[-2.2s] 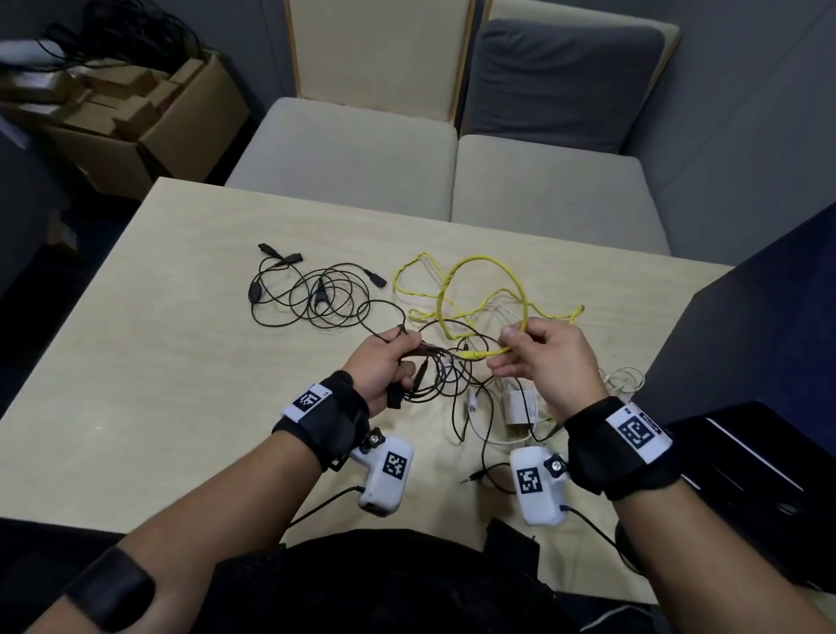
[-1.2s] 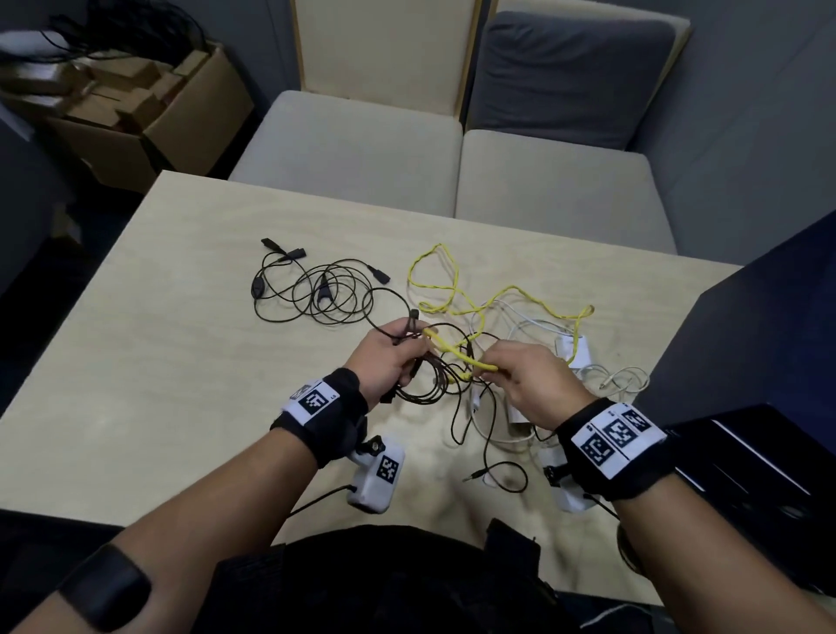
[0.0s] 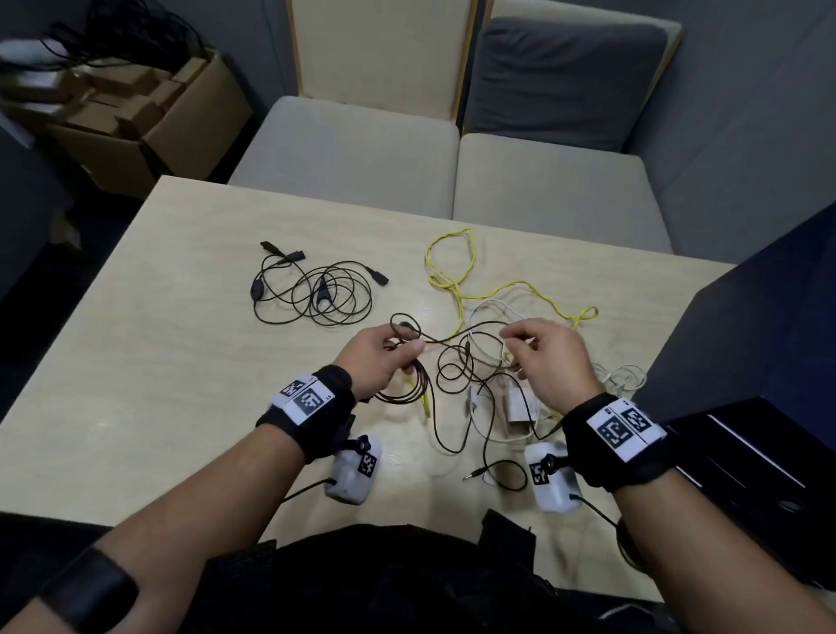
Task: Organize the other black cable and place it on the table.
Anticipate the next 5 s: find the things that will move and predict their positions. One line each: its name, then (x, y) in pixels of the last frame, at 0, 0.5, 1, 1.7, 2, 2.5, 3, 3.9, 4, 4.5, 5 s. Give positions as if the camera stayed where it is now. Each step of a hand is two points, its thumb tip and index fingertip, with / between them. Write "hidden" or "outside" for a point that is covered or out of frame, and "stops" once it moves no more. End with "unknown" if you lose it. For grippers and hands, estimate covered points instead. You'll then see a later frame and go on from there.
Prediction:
black cable with red-button inline control: (408, 370) (351, 333) (350, 347) (385, 348) (423, 306) (366, 229) (359, 242) (458, 322) (453, 305) (394, 231) (378, 276)
left hand: (422, 339)/(418, 339) (347, 280)/(347, 285) (355, 277)/(353, 276) (398, 297)/(406, 341) (391, 254)/(440, 273) (347, 175)/(364, 154) (370, 211)/(381, 180) (448, 324)/(510, 300) (437, 305)/(493, 260) (383, 211)/(384, 175) (391, 265)/(395, 217)
right hand: (506, 339)/(496, 336) (495, 340)/(501, 335) (350, 329)/(360, 310) (422, 306)/(413, 305) (463, 288)/(457, 301) (417, 365)/(414, 366) (459, 314)/(458, 323) (559, 219)/(563, 247) (531, 252)/(535, 282) (425, 354)/(435, 377) (437, 348)/(443, 359)

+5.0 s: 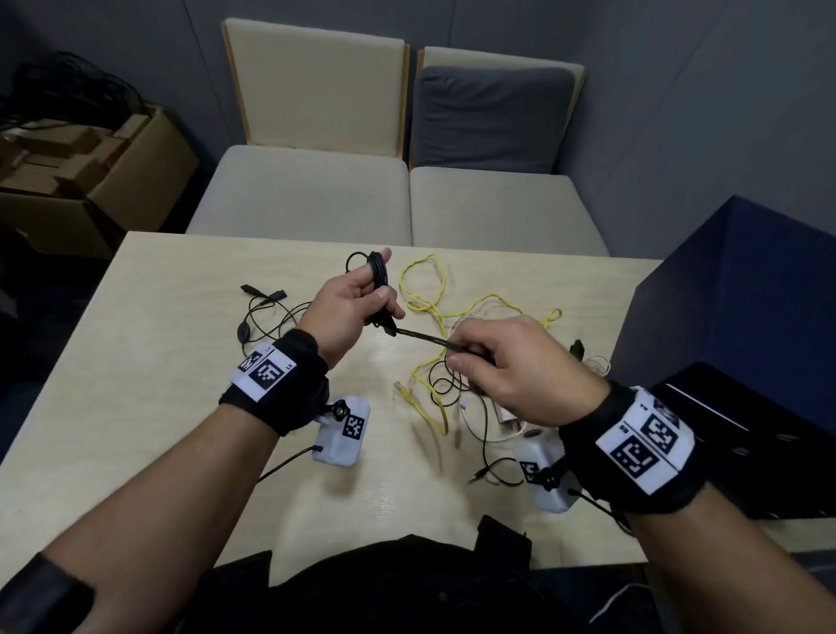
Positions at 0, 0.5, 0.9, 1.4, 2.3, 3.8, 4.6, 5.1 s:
black cable with red-button inline control: (383, 301) (447, 327) (445, 310) (412, 293) (396, 295) (446, 332) (441, 331) (440, 353)
left hand: (388, 290)/(387, 248) (446, 322)/(477, 331) (438, 286)/(477, 281) (387, 266)/(422, 259) (359, 264)/(386, 270) (421, 301)/(436, 317) (413, 296)/(434, 290) (428, 321)/(440, 331)
right hand: (446, 354)/(453, 363) (489, 251)/(483, 256) (471, 266)/(474, 288) (437, 346)/(425, 338) (453, 353)/(440, 355) (451, 307)/(447, 310) (446, 319)/(440, 309) (442, 333)/(439, 316)

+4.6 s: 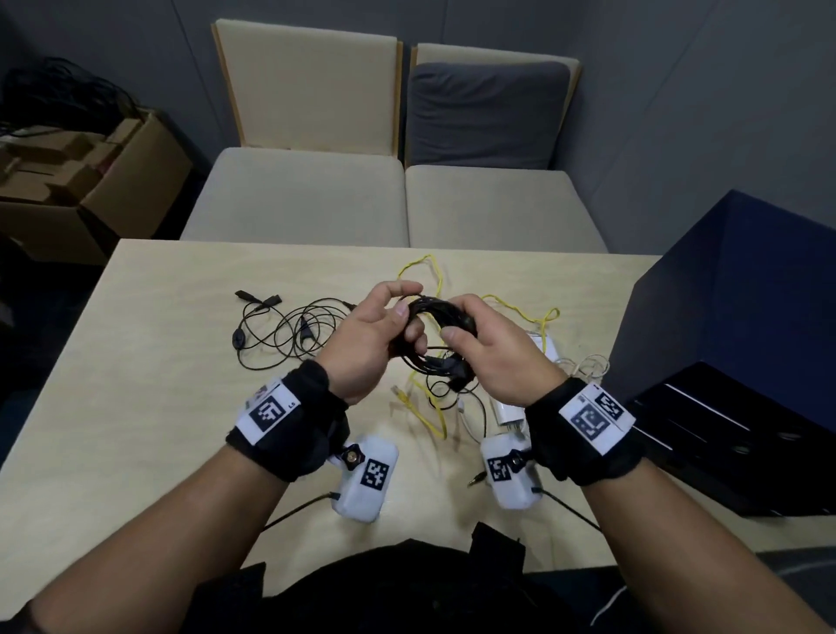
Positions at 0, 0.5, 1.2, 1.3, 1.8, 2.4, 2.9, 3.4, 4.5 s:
black cable with red-button inline control: (435, 337) (434, 360) (435, 342) (436, 338) (433, 330) (426, 332) (422, 325) (408, 311) (419, 322)
left hand: (406, 303)/(427, 296) (422, 327)/(434, 338) (412, 310)/(430, 305) (411, 307)/(429, 301) (406, 304)/(422, 298) (405, 301)/(420, 297) (405, 307)/(418, 301) (387, 294)/(395, 284) (399, 299)/(408, 285)
right hand: (440, 325)/(434, 315) (436, 340)/(433, 322) (469, 345)/(469, 361) (469, 332)/(458, 344) (449, 339)/(454, 325) (479, 311)/(482, 301) (409, 346)/(403, 332) (427, 348)/(417, 333) (480, 322)/(477, 328)

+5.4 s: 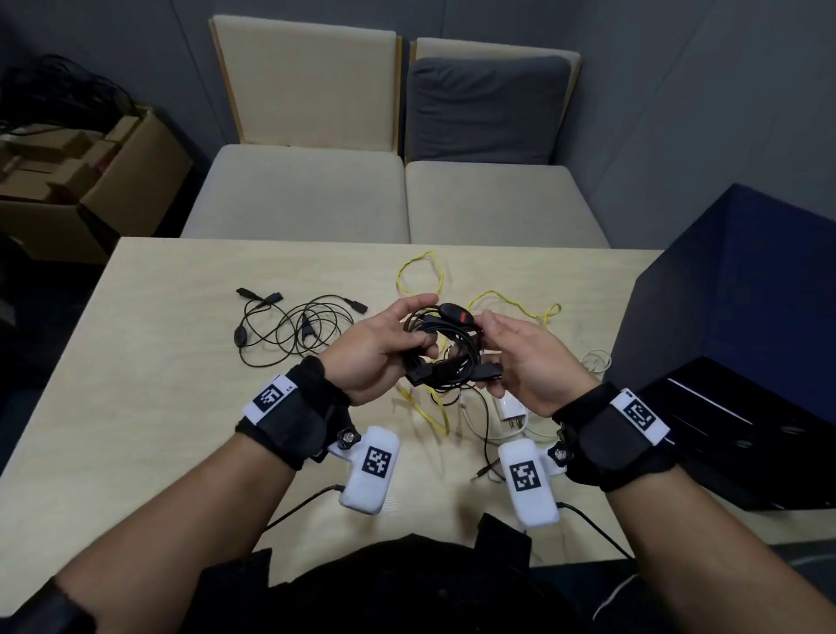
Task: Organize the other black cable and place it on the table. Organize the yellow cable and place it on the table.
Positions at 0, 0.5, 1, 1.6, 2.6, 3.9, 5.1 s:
black cable with red-button inline control: (444, 346) (476, 433) (575, 485) (586, 497) (587, 506) hidden (585, 516)
yellow network cable: (425, 281) (425, 281) (425, 281) (425, 281) (425, 281) (425, 281) (454, 227)
left hand: (430, 339)/(442, 300) (463, 419)/(480, 411) (538, 458)/(572, 439) (573, 502)/(575, 475) (558, 484)/(563, 468) (396, 362)/(405, 353) (395, 312)/(397, 284)
right hand: (477, 314)/(450, 323) (504, 420)/(483, 414) (586, 490)/(577, 464) (577, 530)/(568, 500) (609, 519)/(615, 497) (483, 373)/(494, 354) (511, 292)/(507, 292)

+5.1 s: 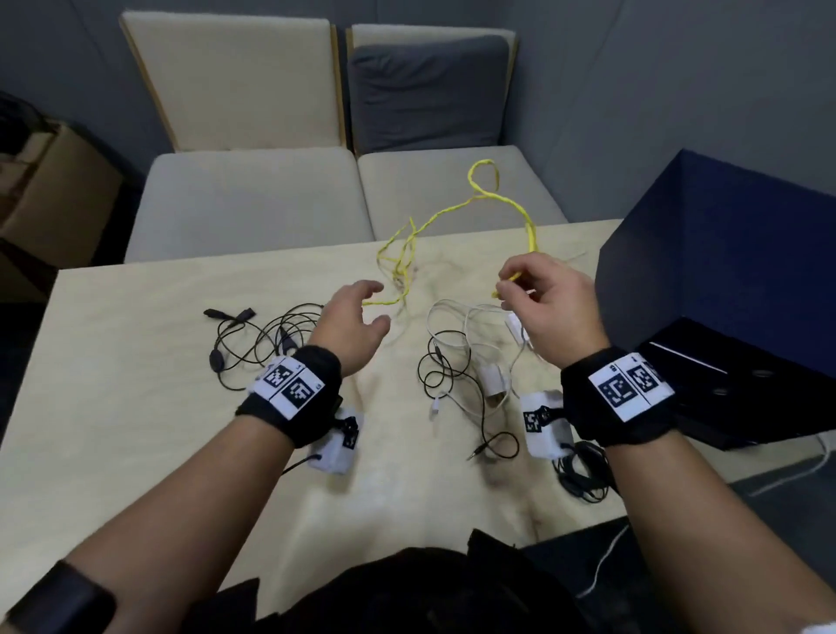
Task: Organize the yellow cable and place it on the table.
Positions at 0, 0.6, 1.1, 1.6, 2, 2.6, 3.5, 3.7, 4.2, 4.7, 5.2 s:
yellow network cable: (438, 222) (421, 301) (435, 294) (411, 310) (397, 306) (417, 329) (430, 306) (434, 307) (403, 283) (412, 288) (432, 282)
white power adapter with thin cord: (517, 327) (517, 327) (517, 327) (508, 320) (501, 315) (509, 309) (497, 309) (507, 304) (493, 314) (498, 310) (499, 282)
left hand: (384, 315)/(381, 285) (365, 368)/(350, 329) (446, 335)/(419, 266) (413, 291)/(411, 302) (379, 282)/(395, 277) (455, 331)/(423, 292) (442, 307)/(427, 308) (444, 310)/(429, 312) (459, 314)/(450, 313) (426, 291)/(412, 297) (453, 288)/(450, 295)
right hand: (502, 281)/(499, 281) (547, 339)/(525, 333) (508, 367)/(490, 361) (514, 336)/(516, 304) (512, 318)/(519, 305) (500, 309)/(513, 288) (508, 327)/(510, 310) (500, 336)/(502, 318) (474, 360)/(465, 329) (517, 327)/(515, 330) (525, 298)/(514, 259)

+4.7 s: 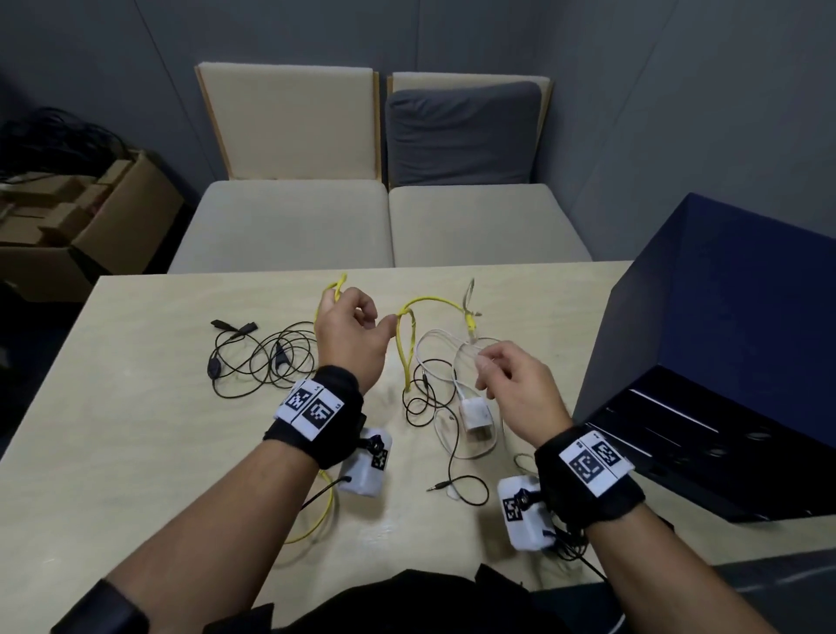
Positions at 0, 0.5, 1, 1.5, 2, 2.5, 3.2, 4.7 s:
yellow network cable: (396, 314) (418, 310) (405, 268) (367, 222) (284, 248) (301, 244) (351, 262) (293, 266)
white power adapter with thin cord: (478, 342) (472, 314) (524, 350) (474, 354) stops
left hand: (393, 316)/(373, 321) (419, 316)/(407, 321) (394, 271)/(372, 270) (353, 230)/(325, 236) (278, 257)/(259, 222) (303, 279)/(307, 248) (314, 279)/(332, 254) (257, 212)/(293, 184)
right hand: (480, 360)/(476, 362) (481, 330)/(467, 290) (552, 297)/(559, 282) (415, 225)/(410, 246) (370, 200)/(353, 230) (399, 177)/(365, 205) (476, 139)/(443, 164) (282, 337)/(303, 301)

